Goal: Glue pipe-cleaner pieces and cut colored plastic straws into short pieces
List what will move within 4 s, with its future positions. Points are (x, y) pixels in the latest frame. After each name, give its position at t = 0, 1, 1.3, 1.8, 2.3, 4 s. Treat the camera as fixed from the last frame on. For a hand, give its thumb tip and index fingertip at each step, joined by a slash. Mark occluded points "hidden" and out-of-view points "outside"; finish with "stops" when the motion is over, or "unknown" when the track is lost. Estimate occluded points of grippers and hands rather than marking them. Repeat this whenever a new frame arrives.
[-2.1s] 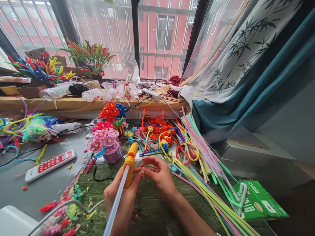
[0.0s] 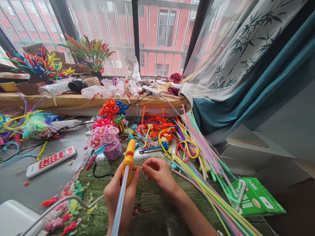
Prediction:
left hand: (140, 169)/(134, 168) (139, 170)/(134, 168) (138, 170)/(132, 167) (138, 170)/(133, 169) (137, 170)/(133, 170) (137, 169)/(130, 162)

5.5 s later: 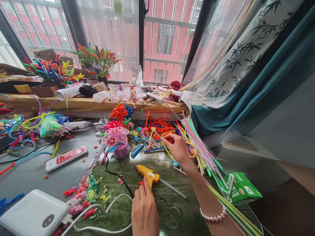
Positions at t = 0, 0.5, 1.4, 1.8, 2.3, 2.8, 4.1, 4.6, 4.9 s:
yellow hot glue gun: (149, 176) (151, 174) (158, 169) stops
bundle of mostly yellow and blue pipe cleaners: (218, 199) (218, 199) (224, 206) (225, 204) (214, 195) (221, 192) (229, 213) (258, 224) (241, 222)
left hand: (144, 196)/(146, 179) (145, 196)/(151, 188) (166, 183)/(165, 168) (165, 184)/(170, 176) (178, 165)/(185, 164) (177, 162)/(183, 157) (187, 162)/(186, 172) (202, 186)/(210, 188) (204, 180)/(201, 183)
right hand: (161, 140)/(161, 143) (124, 174)/(119, 168) (197, 180)/(191, 171) (199, 182)/(194, 178) (199, 180)/(195, 176) (203, 175)/(199, 169) (223, 213)/(218, 215) (254, 226)/(245, 227) (246, 233)/(234, 231)

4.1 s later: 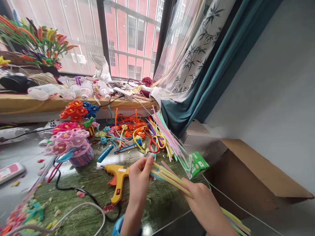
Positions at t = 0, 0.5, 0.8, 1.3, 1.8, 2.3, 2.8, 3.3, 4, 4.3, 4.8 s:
bundle of mostly yellow and blue pipe cleaners: (190, 191) (207, 192) (197, 194) (198, 196) (194, 179) (161, 184) (162, 186) (163, 187) (165, 189) (167, 188) (164, 188)
left hand: (152, 156)/(153, 166) (166, 174)/(173, 174) (166, 169)/(166, 172) (156, 166)/(154, 171) (171, 180)/(172, 183) (144, 167)/(145, 181) (139, 167)/(140, 170) (140, 176)/(137, 177) (132, 180)/(133, 180) (133, 180)/(131, 175) (143, 177)/(142, 176)
right hand: (186, 192)/(182, 195) (204, 194)/(200, 197) (200, 202)/(193, 204) (204, 203)/(199, 207) (179, 178)/(175, 173) (151, 179)/(147, 180) (152, 180)/(152, 187) (154, 185)/(154, 195) (155, 190)/(157, 197) (157, 187)/(158, 195) (154, 186)/(154, 194)

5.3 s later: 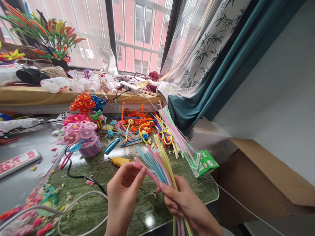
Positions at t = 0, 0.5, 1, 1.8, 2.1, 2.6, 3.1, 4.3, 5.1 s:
bundle of mostly yellow and blue pipe cleaners: (172, 184) (170, 183) (169, 183) (167, 183) (167, 184) (167, 184) (164, 185) stops
bunch of pink pipe cleaners: (158, 182) (158, 181) (155, 181) (155, 181) (155, 183) (154, 182) (152, 184) (154, 186) (152, 187)
left hand: (147, 171)/(143, 171) (143, 169)/(139, 168) (137, 167)/(135, 167) (147, 170)/(147, 173) (141, 166)/(145, 170) (137, 165)/(141, 181) (146, 172)/(144, 175) (136, 169)/(135, 170) (143, 168)/(141, 178)
right hand: (161, 182)/(160, 191) (158, 179)/(158, 188) (157, 181)/(158, 188) (158, 181)/(156, 190) (156, 183)/(154, 191) (155, 181)/(153, 190) (153, 184)/(151, 194) (156, 187)/(156, 198) (155, 190)/(154, 200)

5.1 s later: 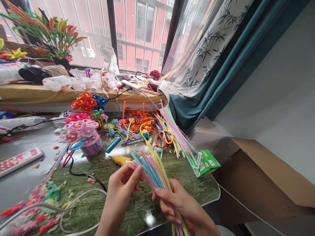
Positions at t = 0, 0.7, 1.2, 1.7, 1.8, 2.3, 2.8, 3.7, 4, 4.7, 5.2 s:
bundle of mostly yellow and blue pipe cleaners: (165, 186) (164, 184) (161, 185) (159, 182) (158, 183) (161, 184) (165, 182) (163, 181) (165, 180) (164, 179) (170, 175)
bunch of pink pipe cleaners: (154, 186) (153, 183) (151, 181) (151, 182) (151, 183) (154, 183) (155, 185) (154, 185) (156, 185) (156, 187) (141, 182)
left hand: (144, 167)/(142, 176) (151, 169)/(148, 177) (154, 171)/(151, 173) (153, 170)/(150, 168) (152, 171)/(150, 170) (150, 171)/(148, 180) (148, 168)/(145, 177) (149, 168)/(146, 172) (146, 164)/(142, 177) (146, 165)/(141, 180) (125, 162)/(124, 174)
right hand: (156, 188)/(155, 199) (155, 182)/(151, 192) (147, 189)/(143, 179) (150, 193)/(142, 181) (149, 194)/(142, 185) (155, 187)/(144, 192) (157, 181)/(154, 192) (154, 181)/(148, 186) (156, 175)/(152, 180) (153, 173)/(149, 168) (157, 152)/(160, 157)

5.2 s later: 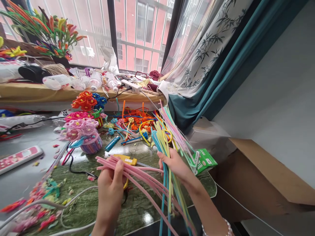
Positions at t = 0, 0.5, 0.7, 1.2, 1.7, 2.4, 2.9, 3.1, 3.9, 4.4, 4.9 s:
bundle of mostly yellow and blue pipe cleaners: (168, 172) (171, 163) (170, 163) (171, 166) stops
bunch of pink pipe cleaners: (140, 179) (111, 179) (120, 179) (140, 176) (139, 180) (136, 177) (134, 177) (134, 178) (134, 135) (130, 137) (132, 139)
left hand: (125, 159)/(124, 171) (89, 163)/(88, 177) (99, 162)/(97, 172) (122, 159)/(121, 171) (128, 161)/(126, 176) (127, 163)/(130, 173) (123, 165)/(126, 180) (121, 165)/(124, 180) (125, 121)/(123, 132) (123, 126)/(122, 136) (125, 127)/(125, 134)
right hand: (155, 150)/(159, 155) (159, 150)/(158, 148) (160, 152)/(157, 146) (138, 179)/(130, 177) (139, 179)/(135, 195) (137, 184)/(131, 201) (135, 188)/(134, 205) (136, 189)/(134, 207) (134, 141)/(132, 150) (134, 145)/(133, 156) (135, 148)/(135, 157)

